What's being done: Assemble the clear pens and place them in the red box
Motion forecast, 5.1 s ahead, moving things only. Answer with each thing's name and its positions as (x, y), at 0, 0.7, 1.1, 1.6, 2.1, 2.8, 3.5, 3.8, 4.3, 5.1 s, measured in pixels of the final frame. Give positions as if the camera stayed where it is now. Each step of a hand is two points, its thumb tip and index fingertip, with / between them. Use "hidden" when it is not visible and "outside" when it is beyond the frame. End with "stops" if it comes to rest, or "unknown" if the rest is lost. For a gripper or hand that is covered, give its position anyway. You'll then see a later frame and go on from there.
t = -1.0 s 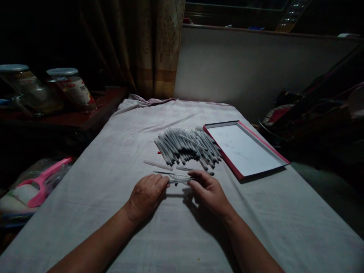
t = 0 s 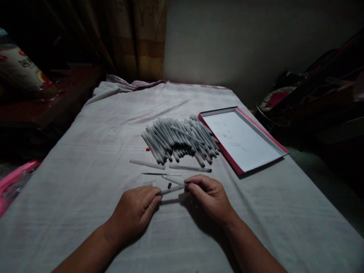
clear pen: (172, 190) (172, 190) (173, 189) (173, 188) (173, 188) (173, 187) (172, 184) (172, 188) (157, 178) (171, 188)
left hand: (159, 198)/(160, 200) (160, 197)/(159, 203) (159, 196)/(159, 202) (160, 196)/(160, 202) (159, 195)/(159, 206) (161, 193)/(156, 204) (159, 192)/(156, 204) (160, 194)/(154, 206) (147, 186)/(147, 193) (156, 193)/(158, 189)
right hand: (188, 186)/(183, 186) (188, 184)/(184, 186) (188, 185)/(185, 182) (189, 183)/(184, 183) (191, 185)/(186, 186) (188, 183)/(182, 181) (191, 180)/(183, 176) (190, 181)/(186, 182) (209, 167)/(206, 166) (191, 179)/(190, 187)

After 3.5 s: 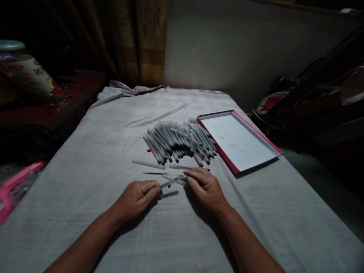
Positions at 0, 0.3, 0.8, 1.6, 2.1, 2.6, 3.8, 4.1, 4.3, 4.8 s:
clear pen: (172, 181) (172, 184) (158, 176) (171, 185) (169, 185) (181, 174) (182, 170) (185, 169) (179, 176) (184, 184)
clear pen cap: hidden hidden hidden hidden hidden (146, 178) (155, 172) (149, 171) stops
left hand: (160, 189)/(157, 201) (161, 191)/(155, 203) (148, 184)/(148, 191) (157, 191)/(158, 187) (155, 187)/(151, 197) (143, 172)/(138, 183) (156, 178)/(159, 173) unknown
right hand: (189, 178)/(182, 174) (188, 179)/(185, 180) (206, 166)/(204, 165) (190, 176)/(188, 185) (186, 181)/(184, 185) (201, 171)/(196, 175) (200, 168)/(197, 169) (201, 168)/(198, 172) (196, 174)/(194, 176) (213, 166)/(207, 164)

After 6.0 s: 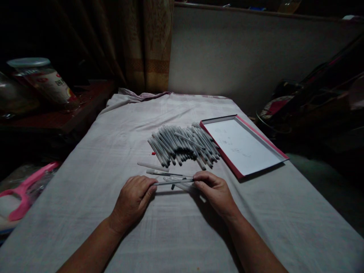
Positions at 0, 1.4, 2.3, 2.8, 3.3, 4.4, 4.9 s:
clear pen: (174, 182) (173, 184) (166, 174) (168, 178) (146, 168) (167, 190) (165, 175)
thin ink refill: hidden hidden hidden hidden (184, 168) (174, 172) (174, 172)
left hand: (155, 187)/(156, 184) (153, 187)/(151, 196) (148, 179)/(148, 186) (150, 182)/(149, 185) (131, 171)/(131, 171) (152, 189)/(147, 200) (145, 174)/(146, 171)
right hand: (194, 182)/(195, 182) (197, 183)/(194, 183) (200, 173)/(199, 172) (195, 175)/(190, 172) (201, 172)/(199, 173) (184, 187)/(186, 199) (186, 178)/(187, 179)

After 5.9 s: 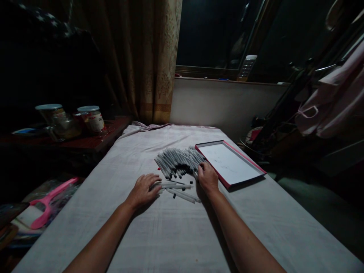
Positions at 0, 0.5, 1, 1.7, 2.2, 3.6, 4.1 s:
clear pen: hidden (181, 172) (180, 161) (179, 171) (171, 183) stops
left hand: (161, 186)/(162, 180) (167, 175)/(170, 170) (164, 164)/(167, 159) (158, 181)/(159, 168) (159, 187)/(160, 186) (158, 186)/(160, 188) (157, 185)/(160, 190)
right hand: (200, 167)/(198, 166) (197, 174)/(195, 180) (194, 164)/(190, 171) (192, 168)/(191, 174) (183, 179)/(184, 185) (185, 180)/(183, 181) (185, 181)/(183, 180)

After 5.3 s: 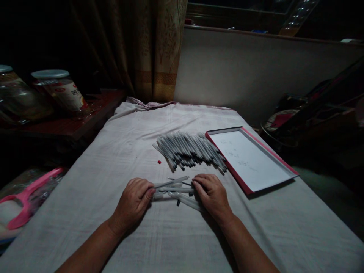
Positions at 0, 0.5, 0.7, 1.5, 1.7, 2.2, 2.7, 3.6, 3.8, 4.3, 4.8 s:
clear pen: (171, 182) (171, 184) (145, 167) (174, 188) (173, 191) (179, 177) stops
clear pen: hidden hidden hidden hidden hidden hidden (221, 163) (174, 189) stops
thin ink refill: hidden hidden (189, 173) (178, 177) (178, 177) (178, 177) (178, 177) hidden hidden hidden hidden
left hand: (153, 189)/(153, 192) (152, 189)/(151, 190) (134, 175)/(132, 174) (160, 198)/(160, 195) (160, 200)/(158, 200) (148, 180)/(149, 177) (145, 178)/(147, 180) (157, 196)/(157, 192) stops
right hand: (195, 181)/(191, 182) (200, 179)/(198, 182) (209, 173)/(206, 176) (189, 188)/(192, 206) (188, 187)/(192, 203) (193, 183)/(189, 183) (223, 174)/(224, 171) (191, 192)/(190, 202) (190, 193)/(188, 200) (190, 191)/(187, 196) (190, 193)/(186, 192)

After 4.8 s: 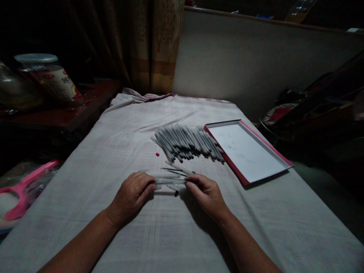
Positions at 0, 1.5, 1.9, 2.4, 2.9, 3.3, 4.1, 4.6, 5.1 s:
clear pen: (171, 180) (172, 181) (170, 177) (169, 177) (164, 174) (165, 175) (146, 166) (172, 182) (172, 187)
left hand: (154, 185)/(155, 184) (155, 186)/(156, 186) (152, 182)/(151, 184) (153, 182)/(151, 182) (150, 179)/(149, 179) (150, 180)/(150, 179) (136, 172)/(134, 169) (155, 186)/(155, 183) (158, 190)/(158, 187)
right hand: (188, 184)/(184, 183) (191, 182)/(188, 183) (196, 179)/(192, 179) (192, 178)/(186, 175) (189, 181)/(181, 172) (191, 182)/(186, 169) (206, 169)/(203, 171) (190, 180)/(188, 186) (185, 182)/(189, 200)

